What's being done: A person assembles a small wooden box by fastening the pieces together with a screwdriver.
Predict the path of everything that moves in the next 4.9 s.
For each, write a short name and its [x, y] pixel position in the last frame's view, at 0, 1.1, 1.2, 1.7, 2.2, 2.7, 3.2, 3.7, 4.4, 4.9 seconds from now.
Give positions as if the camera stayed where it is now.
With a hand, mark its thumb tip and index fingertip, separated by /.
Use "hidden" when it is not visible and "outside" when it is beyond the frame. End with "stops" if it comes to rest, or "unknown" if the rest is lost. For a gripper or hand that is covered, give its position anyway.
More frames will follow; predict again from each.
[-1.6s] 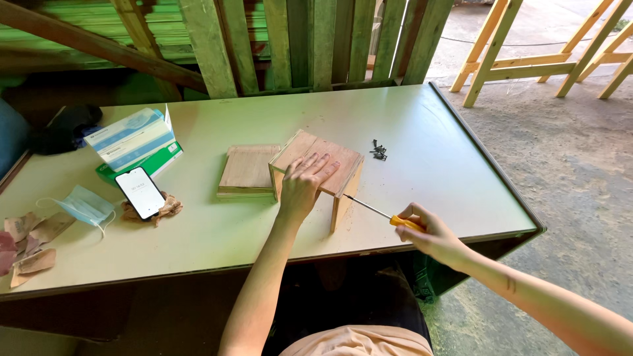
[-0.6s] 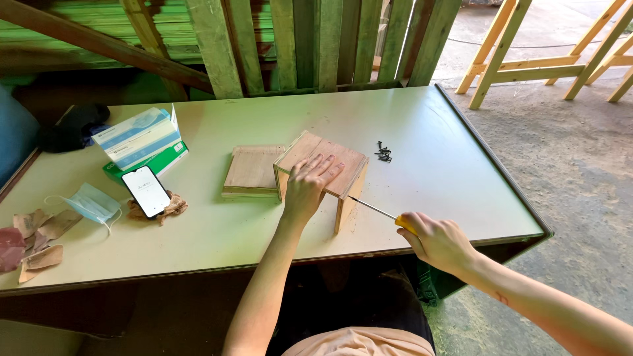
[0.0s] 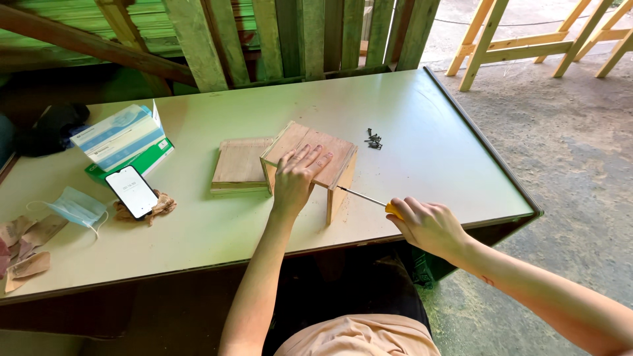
right hand: [393, 217]/[392, 204] [389, 212]/[389, 212] [391, 205]/[386, 222] [393, 213]/[394, 201] [393, 202]/[385, 224] [395, 215]/[393, 202] [399, 196]/[389, 217] [392, 218]/[390, 202] [393, 216]/[389, 205] [392, 213]/[391, 209]

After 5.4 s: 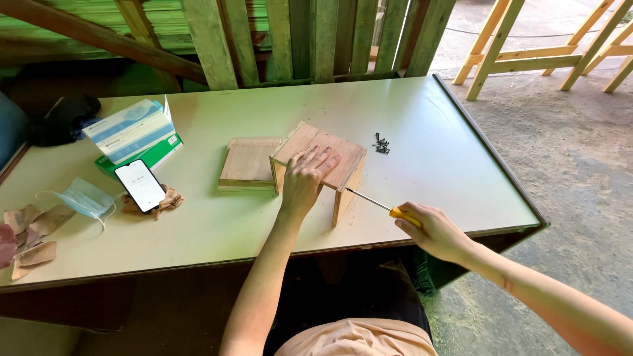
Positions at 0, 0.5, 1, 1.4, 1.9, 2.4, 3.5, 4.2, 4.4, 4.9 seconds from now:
right hand: [397, 222]/[395, 217] [395, 215]/[395, 221] [399, 220]/[394, 207] [396, 218]/[396, 217] [394, 222]/[393, 215] [399, 203]/[403, 224] [401, 210]/[399, 195] [396, 216]/[398, 207] [396, 212]/[400, 201] [397, 200]/[393, 220]

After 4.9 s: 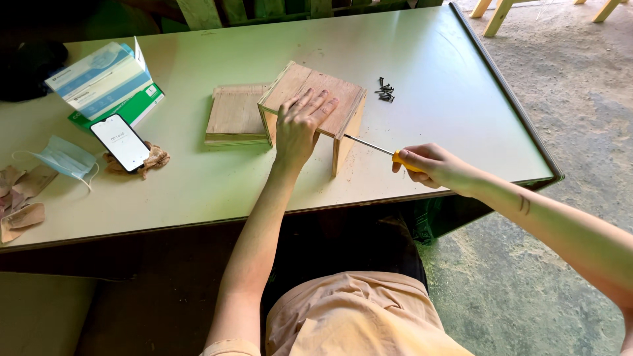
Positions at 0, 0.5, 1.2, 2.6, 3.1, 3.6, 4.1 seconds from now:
right hand: [400, 152]/[395, 174] [399, 161]/[402, 154] [397, 160]/[405, 154] [398, 163]/[401, 157] [398, 151]/[398, 175] [397, 161]/[404, 155] [396, 155]/[404, 171]

